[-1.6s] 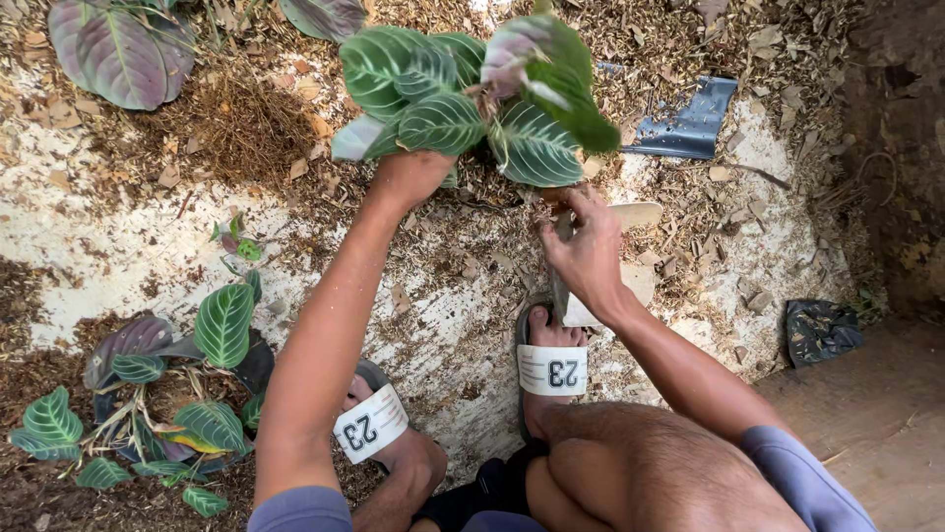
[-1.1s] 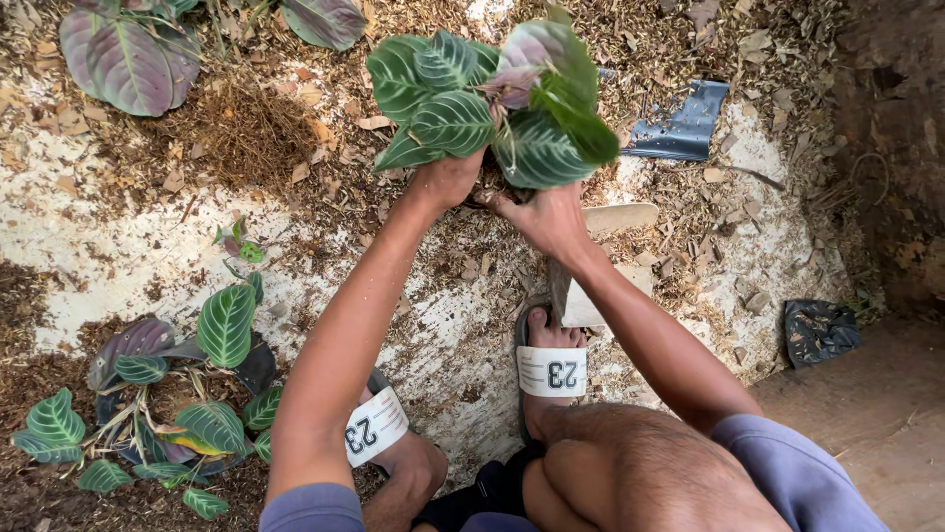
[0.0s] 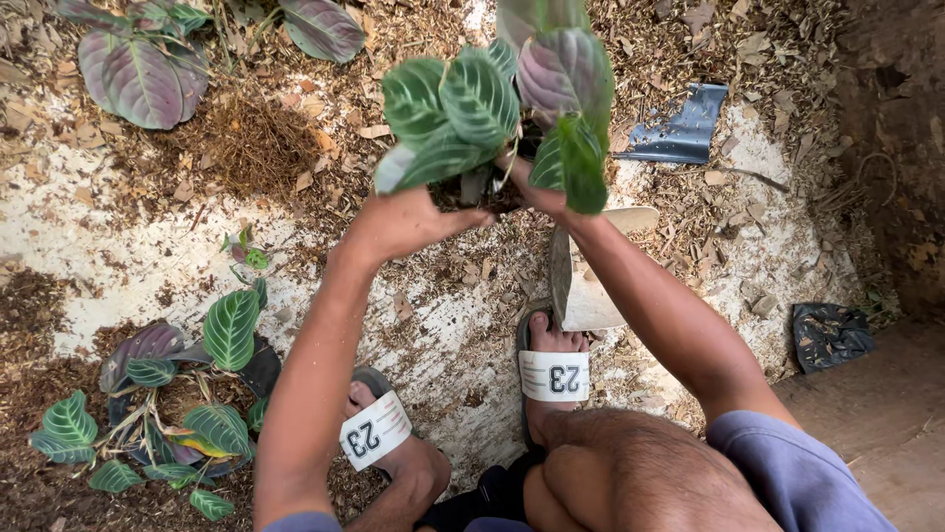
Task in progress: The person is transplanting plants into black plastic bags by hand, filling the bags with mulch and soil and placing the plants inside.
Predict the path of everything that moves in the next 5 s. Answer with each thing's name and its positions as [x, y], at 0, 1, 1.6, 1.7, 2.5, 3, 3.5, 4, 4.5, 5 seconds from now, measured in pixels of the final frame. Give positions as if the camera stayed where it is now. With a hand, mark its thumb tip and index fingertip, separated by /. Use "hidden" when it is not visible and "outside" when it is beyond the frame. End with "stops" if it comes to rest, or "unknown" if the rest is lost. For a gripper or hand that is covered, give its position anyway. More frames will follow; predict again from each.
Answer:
plant with striped green and purple leaves: [499, 115] [483, 65] [472, 61] [469, 57] [521, 47] [568, 136] [569, 166] [554, 165] [584, 179] [579, 180]
black plastic bag filled with mulch: [475, 192] [457, 149] stops
left hand: [494, 223]/[475, 173] [523, 101]/[446, 28] [507, 95]/[455, 31] [510, 83]/[468, 33] [542, 88]/[503, 18] [570, 145]/[531, 62] [580, 184]/[551, 124] [570, 186]/[530, 121] [591, 215]/[590, 156] [589, 219]/[593, 162]
right hand: [493, 154]/[506, 114] [500, 199]/[491, 96] [561, 184]/[558, 180] [560, 181]/[555, 178] [493, 183]/[503, 144] [506, 187]/[504, 169] [496, 149]/[466, 115] [527, 164]/[499, 119] [512, 82]/[453, 94] [524, 98]/[481, 72]

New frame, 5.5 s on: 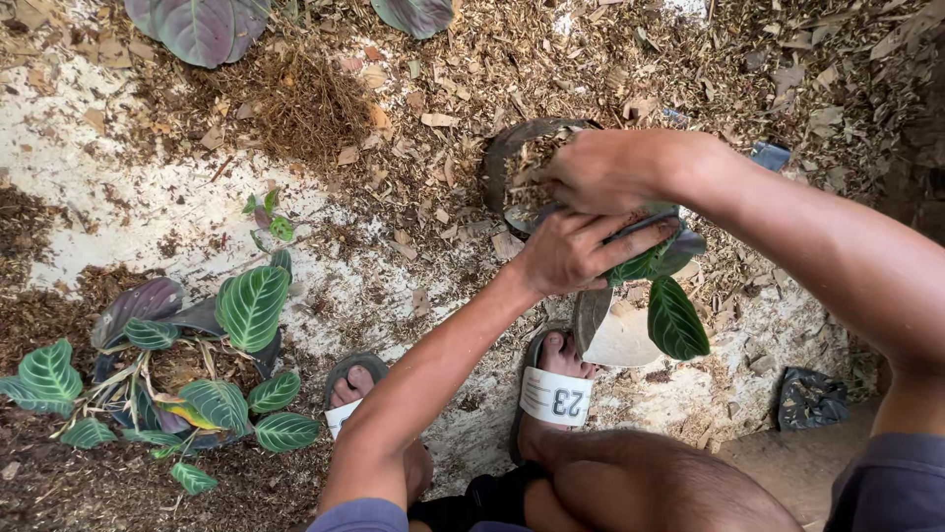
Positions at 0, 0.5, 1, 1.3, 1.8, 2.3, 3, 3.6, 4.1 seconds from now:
plant with striped green and purple leaves: [653, 259] [660, 214] [630, 176] [610, 96] [601, 86] [630, 141] [575, 156] [575, 193] [567, 203]
black plastic bag filled with mulch: [524, 171] [524, 171] [524, 171] hidden hidden hidden [533, 198] [556, 228] [554, 207]
left hand: [635, 245]/[672, 229] [651, 248]/[651, 177] [634, 204]/[612, 122] [636, 148]/[615, 85] [626, 115]/[605, 80] [642, 194]/[616, 84] [543, 251]/[548, 160] [526, 233]/[550, 180] [534, 227]/[544, 144]
right hand: [562, 197]/[584, 212] [551, 121]/[537, 118] [573, 109]/[533, 86] [640, 185]/[620, 143] [611, 238]/[637, 195] [558, 244]/[567, 225] [584, 245]/[556, 220] [575, 229]/[573, 217] [571, 201]/[580, 172]

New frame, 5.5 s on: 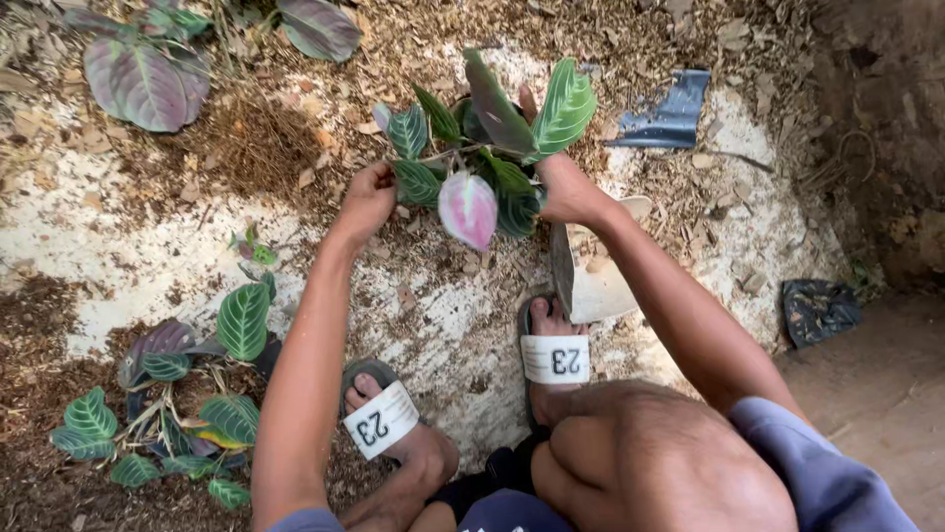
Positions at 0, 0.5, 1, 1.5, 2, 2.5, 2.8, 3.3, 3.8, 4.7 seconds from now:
plant with striped green and purple leaves: [480, 155] [477, 160] [465, 166] [486, 182] [478, 183] [474, 179] [472, 174] [480, 172] [496, 176] [434, 165]
black plastic bag filled with mulch: [475, 151] [480, 152] [484, 143] [494, 147] [499, 143] [495, 135] [491, 133] [478, 129] [493, 147] [433, 142]
left hand: [400, 193]/[410, 174] [422, 138]/[430, 140] [476, 128]/[482, 113] [506, 117]/[513, 108] [496, 116]/[510, 109] [468, 100]/[488, 92] [483, 89]/[497, 89] [472, 109]/[479, 73] [376, 164]/[410, 130] [416, 196]/[424, 186]
right hand: [504, 198]/[504, 151] [522, 161]/[518, 144] [510, 149]/[518, 122] [538, 128]/[539, 123] [570, 179]/[559, 151] [557, 151]/[559, 147] [534, 131]/[512, 102] [516, 139]/[515, 100] [581, 113]/[549, 104] [489, 154]/[471, 156]

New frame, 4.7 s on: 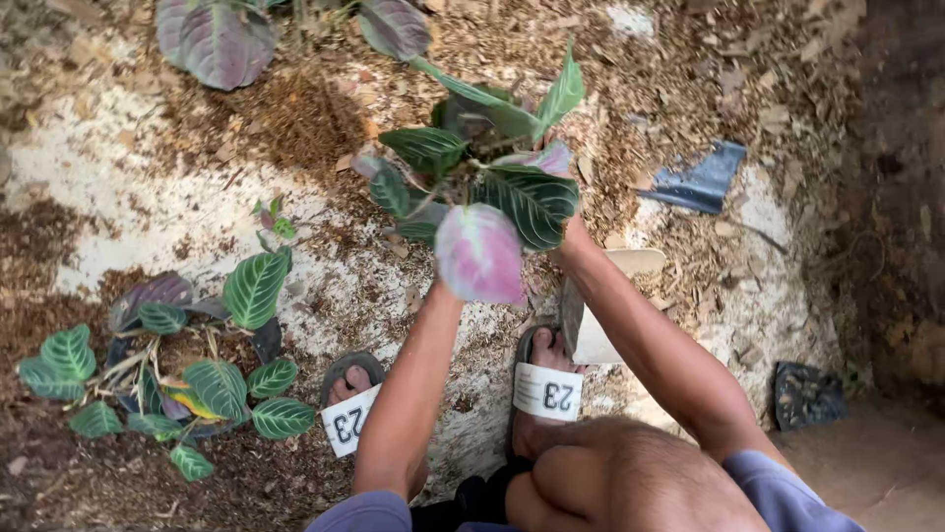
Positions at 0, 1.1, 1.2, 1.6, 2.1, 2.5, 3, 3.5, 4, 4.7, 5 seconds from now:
plant with striped green and purple leaves: [475, 170] [86, 188] [109, 172] stops
black plastic bag filled with mulch: [480, 148] hidden hidden hidden [184, 166] stops
empty black plastic bag: hidden hidden hidden hidden [683, 167] [670, 175] [771, 113] [675, 134] [697, 153] [670, 170] [660, 175]
empty black plastic bag: [697, 180] [697, 180] [697, 180] [697, 180] [684, 169] [666, 178] [757, 119] [664, 142] [690, 159] [658, 180] [647, 184]
left hand: [451, 195]/[460, 188] [4, 225]/[12, 209] outside outside [516, 186]/[518, 179] [548, 215]/[553, 206] [621, 215]/[636, 206] [669, 273]/[675, 249] [536, 138]/[562, 119] [631, 172]/[626, 127] [634, 207]/[631, 200]
right hand: [534, 170]/[516, 168] [151, 128]/[152, 116] [171, 125]/[165, 119] [458, 114]/[465, 122] [662, 198]/[724, 156] [685, 169]/[695, 166] [807, 131]/[864, 102] [721, 183]/[725, 172] [741, 199]/[750, 192] [696, 199]/[695, 188] [688, 188]/[676, 180]

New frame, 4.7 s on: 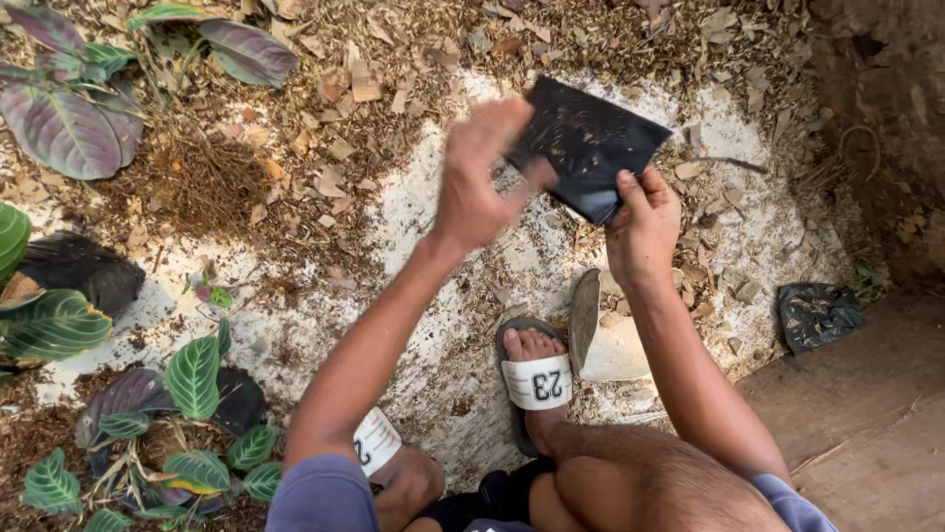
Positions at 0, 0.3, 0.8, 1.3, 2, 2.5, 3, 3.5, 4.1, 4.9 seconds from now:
empty black plastic bag: [588, 145] [573, 160] [484, 178] [480, 174] [475, 182] [485, 168] [478, 175] [414, 174] [376, 189] [458, 200]
empty black plastic bag: [591, 145] [578, 161] [505, 181] [511, 174] [509, 182] [512, 176] [508, 184] [525, 169] [624, 191] [624, 191]
left hand: [539, 165]/[522, 115] [552, 201]/[548, 194] [491, 191]/[477, 202] [481, 188]/[486, 203] [456, 181]/[475, 183] [503, 196]/[489, 193] [494, 197]/[489, 204] [382, 171]/[411, 197] [392, 183]/[388, 190] [445, 221]/[429, 218]
right hand: [622, 171]/[620, 158] [606, 167]/[593, 159] [512, 200]/[506, 202] [521, 185]/[522, 210] [535, 168]/[524, 186] [506, 201]/[500, 198] [502, 206]/[494, 215] [552, 183]/[541, 194] [752, 168]/[747, 166] [467, 205]/[471, 217]

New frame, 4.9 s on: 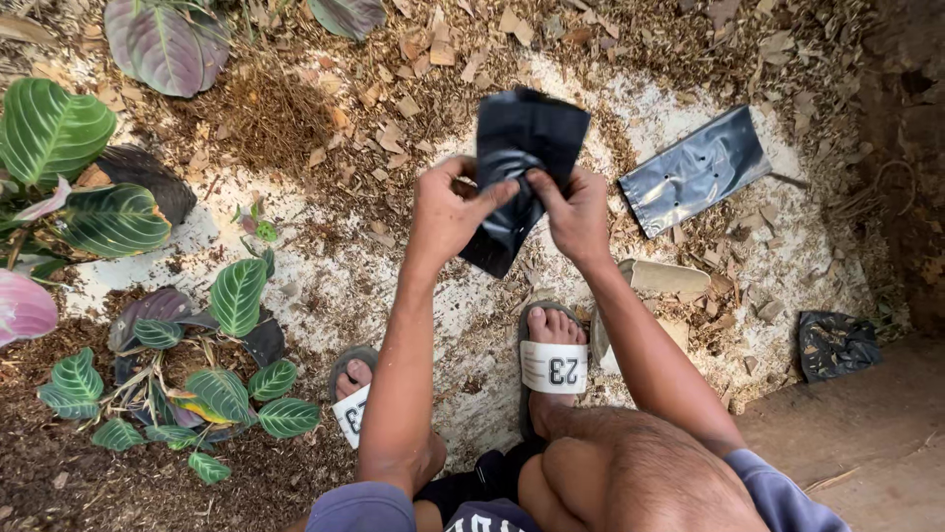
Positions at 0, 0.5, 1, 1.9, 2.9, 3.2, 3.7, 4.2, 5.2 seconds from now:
empty black plastic bag: [523, 170] [535, 143] [503, 177] [503, 154] [503, 130] [507, 148] [483, 191] [490, 186] [538, 158]
left hand: [510, 185]/[492, 182] [481, 175]/[476, 176] [481, 184]/[483, 186] [492, 181]/[484, 178] [478, 195]/[467, 181] [483, 225]/[460, 177] [459, 202]/[428, 141] [470, 197]/[434, 147] [476, 187]/[476, 140]
right hand: [528, 177]/[529, 190] [512, 197]/[518, 192] [523, 210]/[522, 195] [548, 162]/[542, 170] [518, 194]/[522, 180] [525, 186]/[542, 191] [535, 201]/[542, 185] [518, 199]/[537, 139] [493, 205]/[489, 182]

